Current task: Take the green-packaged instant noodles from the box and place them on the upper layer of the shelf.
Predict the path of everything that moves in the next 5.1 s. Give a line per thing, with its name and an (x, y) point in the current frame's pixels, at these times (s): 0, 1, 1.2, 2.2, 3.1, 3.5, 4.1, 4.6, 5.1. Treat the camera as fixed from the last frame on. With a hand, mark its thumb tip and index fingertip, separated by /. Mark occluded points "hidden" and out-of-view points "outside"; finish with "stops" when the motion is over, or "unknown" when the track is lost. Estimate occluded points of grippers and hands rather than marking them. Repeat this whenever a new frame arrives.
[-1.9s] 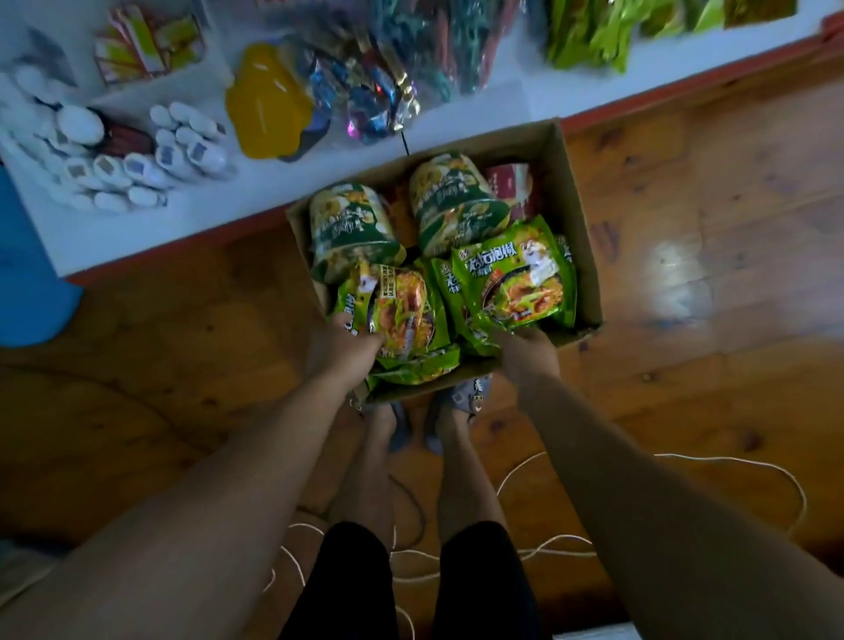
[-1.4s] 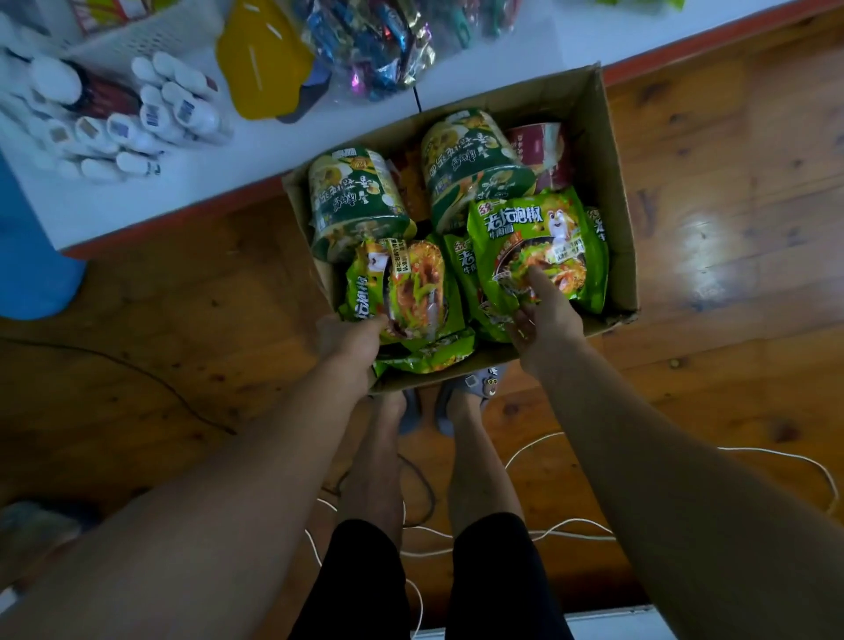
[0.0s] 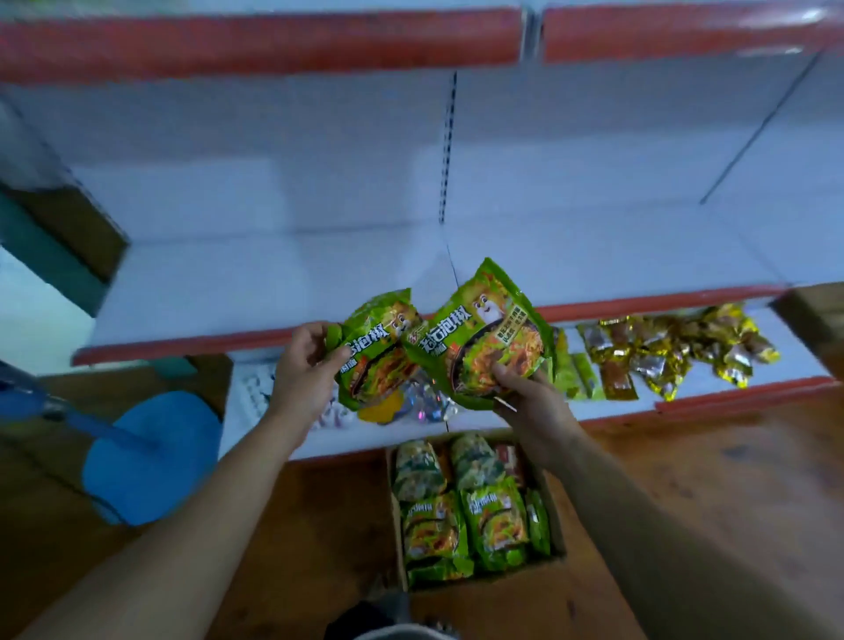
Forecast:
green instant noodle packet: (377, 348) outside outside outside outside stops
green instant noodle packet: (483, 335) outside outside outside outside stops
left hand: (349, 351)/(340, 337) outside outside outside (219, 54)/(229, 61) (433, 325)/(434, 331) (465, 508)/(467, 514) (444, 516)/(430, 514) (429, 511)/(419, 523)
right hand: (491, 372)/(493, 365) outside outside outside outside (495, 234)/(503, 236) (528, 462)/(534, 463) (495, 516)/(503, 510) (488, 508)/(514, 509)

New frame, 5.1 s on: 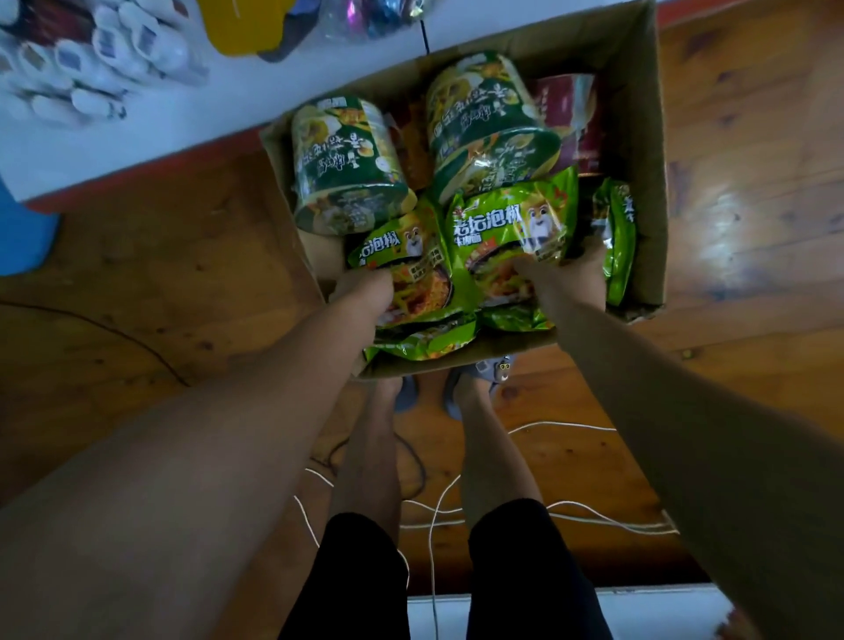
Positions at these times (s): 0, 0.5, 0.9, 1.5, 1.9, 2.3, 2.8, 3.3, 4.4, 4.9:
green instant noodle packet: (406, 267) (423, 268) (421, 269) (160, 243) hidden hidden hidden hidden hidden hidden
green instant noodle packet: (512, 244) (535, 252) (533, 272) hidden hidden hidden hidden hidden hidden hidden
left hand: (391, 264)/(379, 279) (401, 291)/(389, 300) (411, 293)/(403, 289) unknown
right hand: (510, 256)/(567, 243) (538, 265)/(570, 274) (541, 281)/(580, 283) unknown

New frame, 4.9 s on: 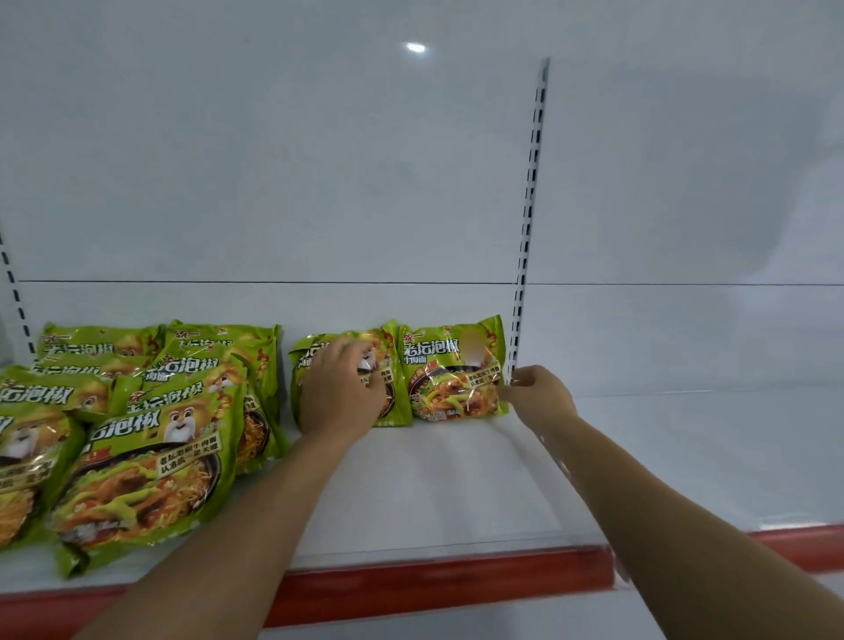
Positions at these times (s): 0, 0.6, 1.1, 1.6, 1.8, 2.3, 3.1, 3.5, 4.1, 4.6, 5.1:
green instant noodle packet: (351, 377) (338, 358) stops
left hand: (376, 370)/(371, 345) (562, 512)/(566, 524) outside outside outside outside outside outside outside outside outside
right hand: (497, 387)/(512, 371) (599, 457)/(585, 433) outside outside outside outside outside outside outside outside outside

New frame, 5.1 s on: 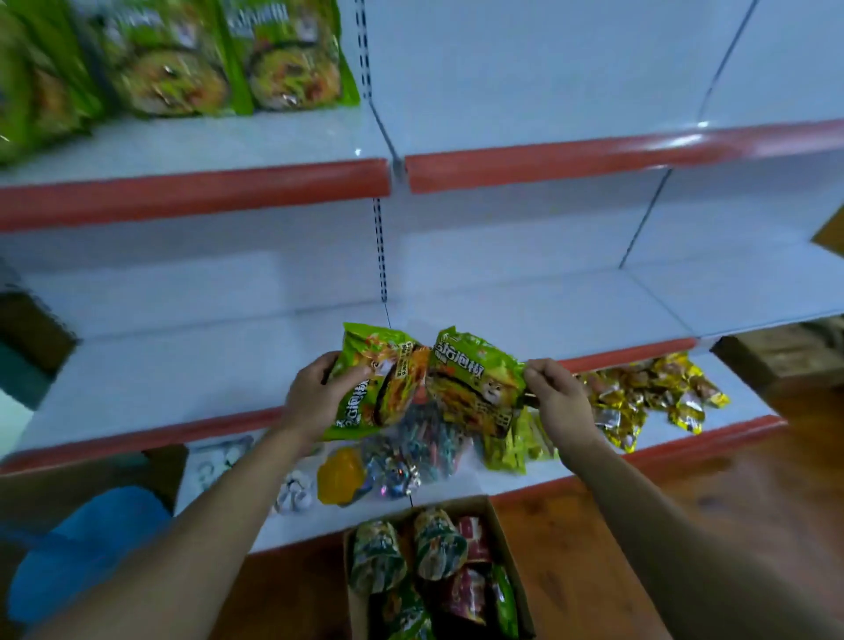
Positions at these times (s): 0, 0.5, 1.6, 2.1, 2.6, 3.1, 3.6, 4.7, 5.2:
green instant noodle packet: (377, 380) (316, 223) (155, 82) (180, 92) (185, 73) (170, 60) stops
green instant noodle packet: (475, 381) (475, 246) (295, 61) (306, 91) (307, 68) (305, 69) (294, 53) stops
left hand: (377, 366)/(370, 361) (289, 186)/(292, 182) outside (191, 64)/outside (203, 48)/outside (200, 16)/outside (312, 52)/(313, 58) (429, 529)/(422, 540) (437, 609)/(433, 615)
right hand: (525, 374)/(522, 387) (549, 204)/(542, 226) outside (300, 52)/(348, 21) (312, 31)/outside (327, 38)/(353, 15) (389, 36)/(393, 25) (493, 469)/(495, 467) (492, 597)/(496, 583)

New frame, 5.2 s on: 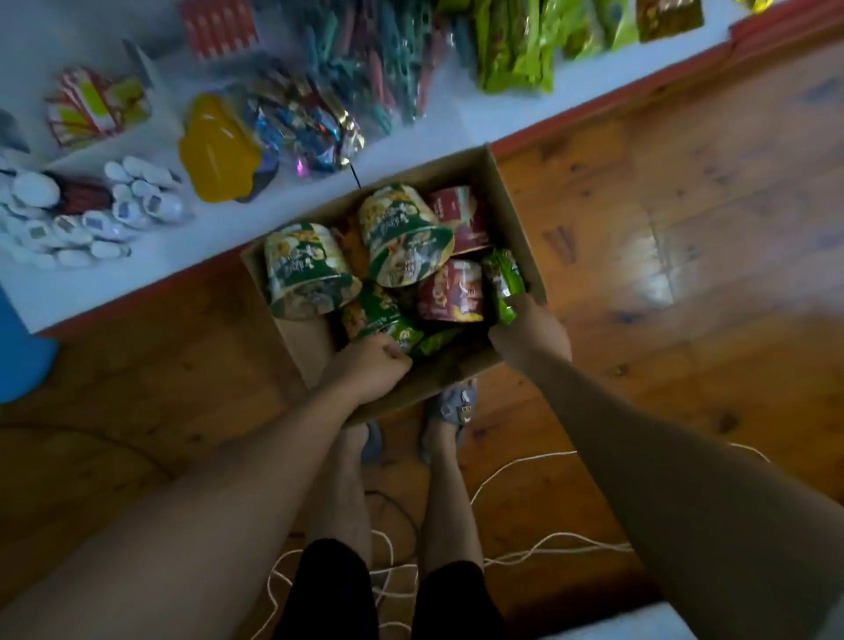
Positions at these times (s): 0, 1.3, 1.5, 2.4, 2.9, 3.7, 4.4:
green instant noodle packet: (393, 335) (424, 334) (410, 304) hidden hidden hidden hidden
green instant noodle packet: (505, 284) (494, 299) (497, 278) hidden hidden hidden hidden
left hand: (413, 354)/(408, 359) (401, 329)/(397, 320) (383, 304)/(374, 294) unknown
right hand: (499, 329)/(505, 302) (486, 304)/(502, 322) (491, 293)/(512, 315) unknown

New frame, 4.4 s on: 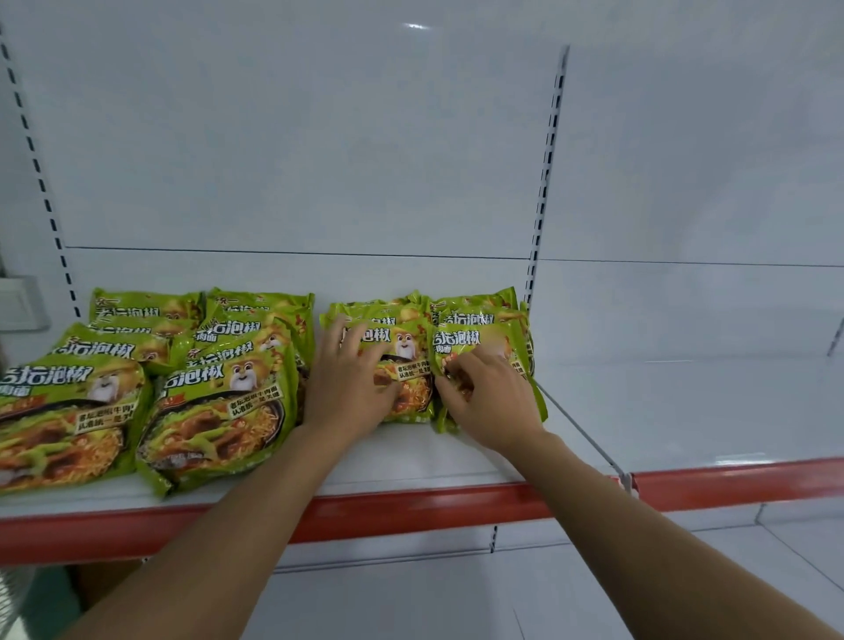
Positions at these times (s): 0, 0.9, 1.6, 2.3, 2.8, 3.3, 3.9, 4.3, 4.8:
left hand: (401, 379)/(387, 338) (535, 441)/(532, 439) outside outside outside outside outside outside outside
right hand: (439, 371)/(448, 367) (564, 426)/(558, 426) outside outside outside outside outside outside outside

